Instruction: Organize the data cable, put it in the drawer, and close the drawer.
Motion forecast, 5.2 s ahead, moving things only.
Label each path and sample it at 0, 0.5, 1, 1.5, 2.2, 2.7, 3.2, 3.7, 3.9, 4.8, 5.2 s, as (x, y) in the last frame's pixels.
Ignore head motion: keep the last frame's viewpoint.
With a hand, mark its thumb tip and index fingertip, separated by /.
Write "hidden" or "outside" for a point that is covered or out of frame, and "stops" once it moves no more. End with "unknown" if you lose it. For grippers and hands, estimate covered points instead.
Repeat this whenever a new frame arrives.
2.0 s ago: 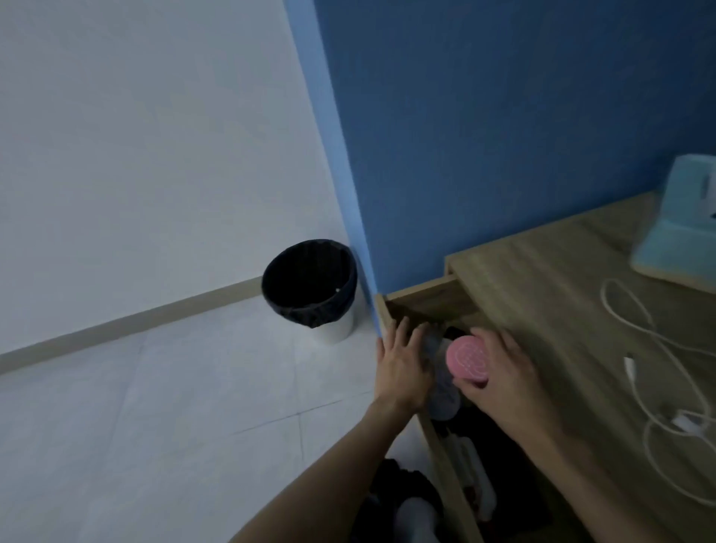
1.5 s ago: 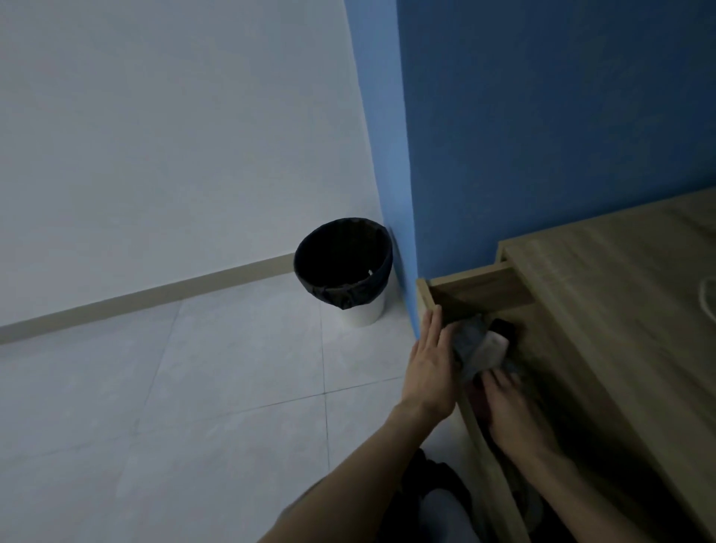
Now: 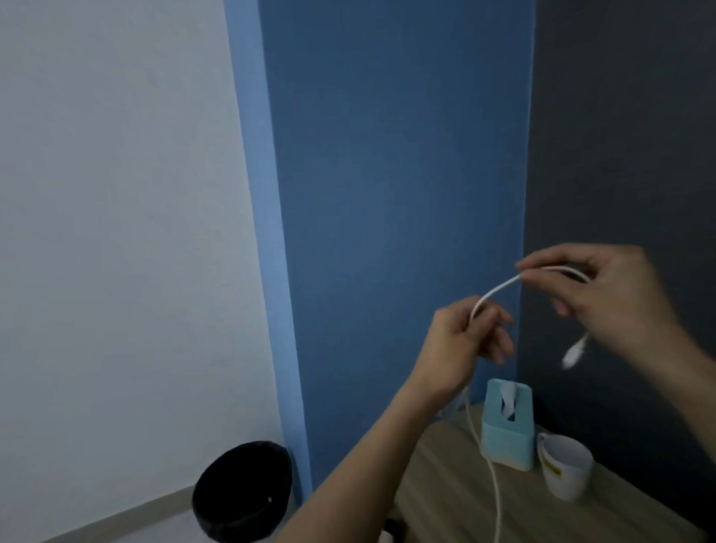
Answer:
white data cable: (479, 307) (398, 249) (182, 280) (344, 322) (358, 297) (367, 313) (350, 342) (206, 265) (244, 247) (335, 157) (272, 159)
left hand: (484, 310)/(504, 325) (363, 294)/(361, 312) (195, 217)/(146, 296) (236, 124)/(206, 180) (224, 130)/(194, 182) (253, 126)/(221, 184) unknown

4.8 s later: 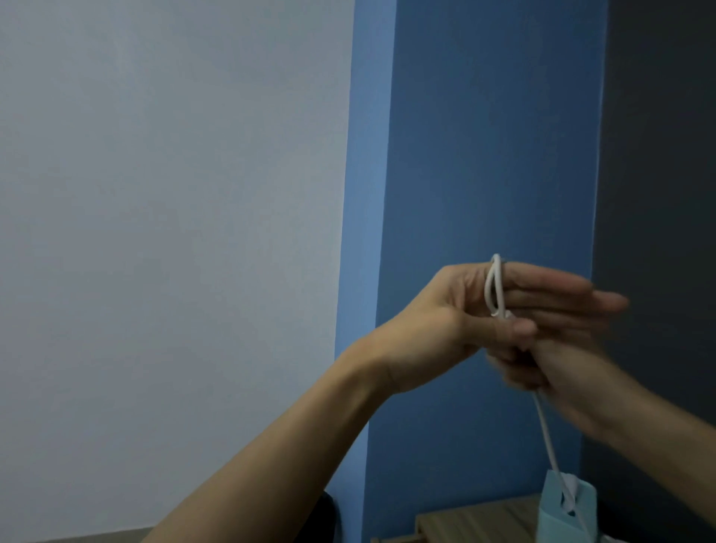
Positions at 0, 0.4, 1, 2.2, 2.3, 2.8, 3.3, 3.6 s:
white data cable: (497, 297) (468, 294) (508, 341) (485, 346) (490, 351) (467, 308) (446, 321) (464, 394)
left hand: (527, 329)/(572, 293) (480, 319)/(513, 301) (521, 369)/(554, 399) (501, 361)/(533, 391) (507, 378)/(548, 399) (493, 319)/(534, 296) (470, 332)/(496, 326) (503, 374)/(512, 427)
right hand: (508, 313)/(512, 322) (462, 388)/(455, 407) (520, 271)/(513, 280) (498, 318)/(501, 321) (493, 317)/(496, 322) (436, 375)/(404, 385) (461, 429)/(481, 464) (480, 362)/(508, 375)

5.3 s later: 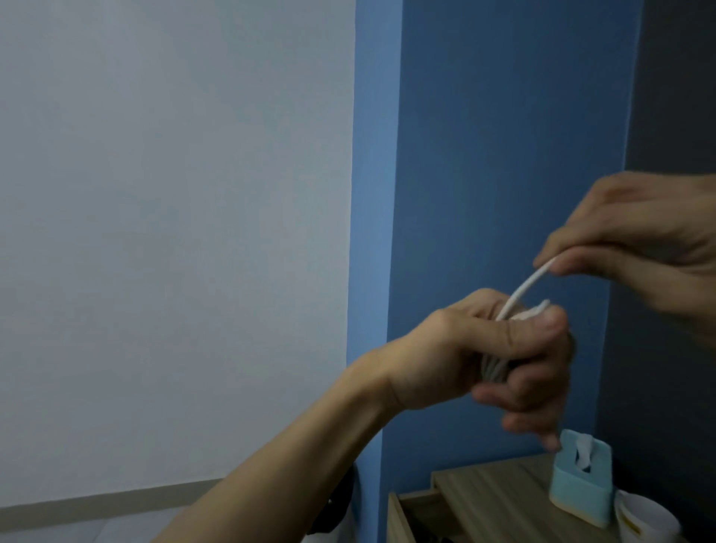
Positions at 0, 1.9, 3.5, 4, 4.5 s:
white data cable: (503, 334) hidden (543, 271) (534, 313) (512, 317)

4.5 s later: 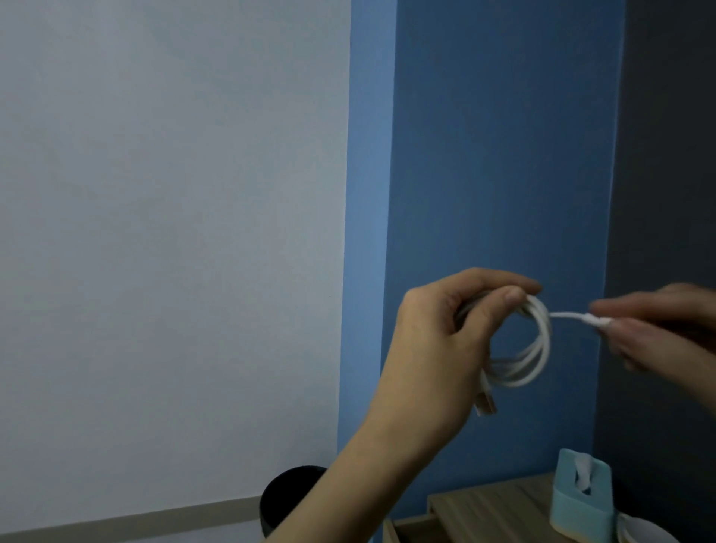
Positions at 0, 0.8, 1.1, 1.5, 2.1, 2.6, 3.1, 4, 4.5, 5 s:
white data cable: (516, 340) (532, 326) (542, 316) (553, 315) (509, 358) (492, 353) (491, 341) (537, 369) (544, 356) (528, 353)
left hand: (514, 288)/(547, 290) (557, 320)/(539, 282) (505, 345)/(510, 295) (489, 341)/(510, 330) (472, 339)/(503, 324) (498, 310)/(510, 322) (496, 301)/(505, 305) (506, 333)/(527, 322) (497, 328)/(503, 337) (518, 325)/(520, 324)
right hand: (643, 351)/(571, 312) (601, 302)/(533, 268) (604, 281)/(559, 255) (628, 285)/(571, 257) (539, 341)/(504, 310) (556, 302)/(514, 311) (633, 331)/(544, 338) (615, 383)/(524, 320) (626, 363)/(549, 303) (627, 371)/(524, 312)

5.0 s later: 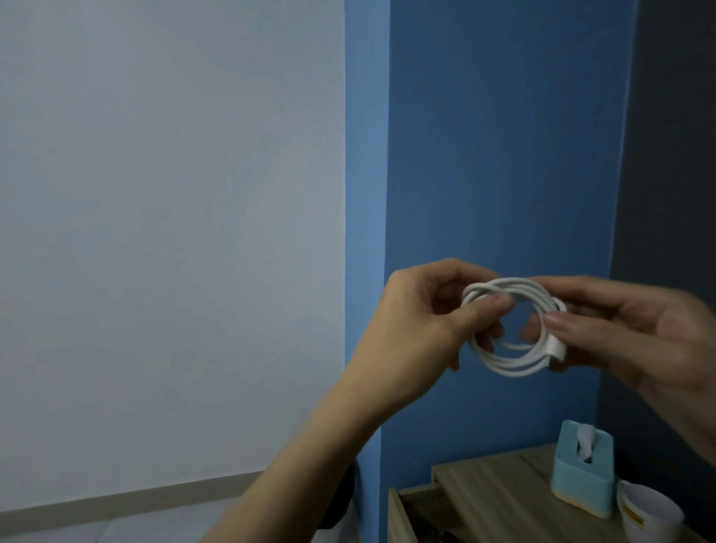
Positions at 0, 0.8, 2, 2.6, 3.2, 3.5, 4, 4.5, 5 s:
white data cable: (512, 326) (518, 329) (515, 325) (525, 333) (539, 320) (533, 333) (546, 356) (485, 453) outside
left hand: (506, 299)/(508, 297) (505, 302)/(517, 290) (510, 279)/(529, 280) (528, 294)/(529, 300) (513, 286)/(541, 281) (515, 302)/(535, 302) (519, 330)/(519, 340) (457, 428)/(470, 440) outside
right hand: (603, 339)/(508, 284) (574, 313)/(537, 285) (540, 329)/(542, 303) (529, 315)/(509, 326) (603, 313)/(530, 314) (624, 343)/(539, 331) (582, 318)/(559, 331) (495, 442)/(489, 415) outside

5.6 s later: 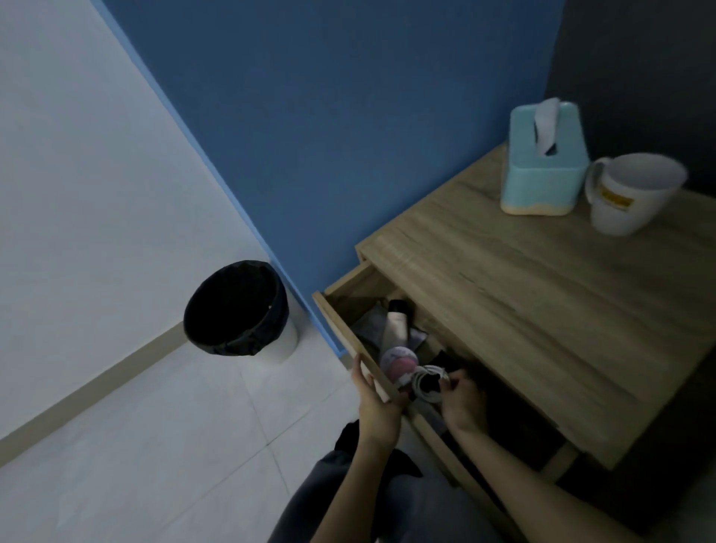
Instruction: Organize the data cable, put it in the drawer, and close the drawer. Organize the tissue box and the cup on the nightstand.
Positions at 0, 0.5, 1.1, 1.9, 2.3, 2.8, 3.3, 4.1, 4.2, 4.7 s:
wooden nightstand drawer: (436, 397) (436, 397) (444, 388) (459, 345) hidden hidden hidden hidden hidden hidden
light blue tissue box: (545, 158) (545, 158) (545, 158) (545, 158) (545, 158) (554, 146) (555, 148) (562, 136) stops
white mug with yellow label: (633, 194) (633, 194) (633, 194) (633, 194) (633, 194) (634, 187) (658, 186) stops
left hand: (411, 395)/(363, 354) (413, 391)/(364, 349) (419, 385)/(367, 344) (444, 303)/(419, 302) (468, 309)/(414, 304) (552, 193)/(546, 142) (559, 175)/(547, 148) (570, 168)/(583, 122) (578, 167)/(584, 122) (591, 162)/(596, 118)
right hand: (444, 377)/(445, 382) (438, 386)/(434, 363) (451, 359)/(441, 329) (548, 334)/(536, 330) (587, 295)/(595, 270) (598, 210)/(668, 184) (620, 206)/(693, 180) stops

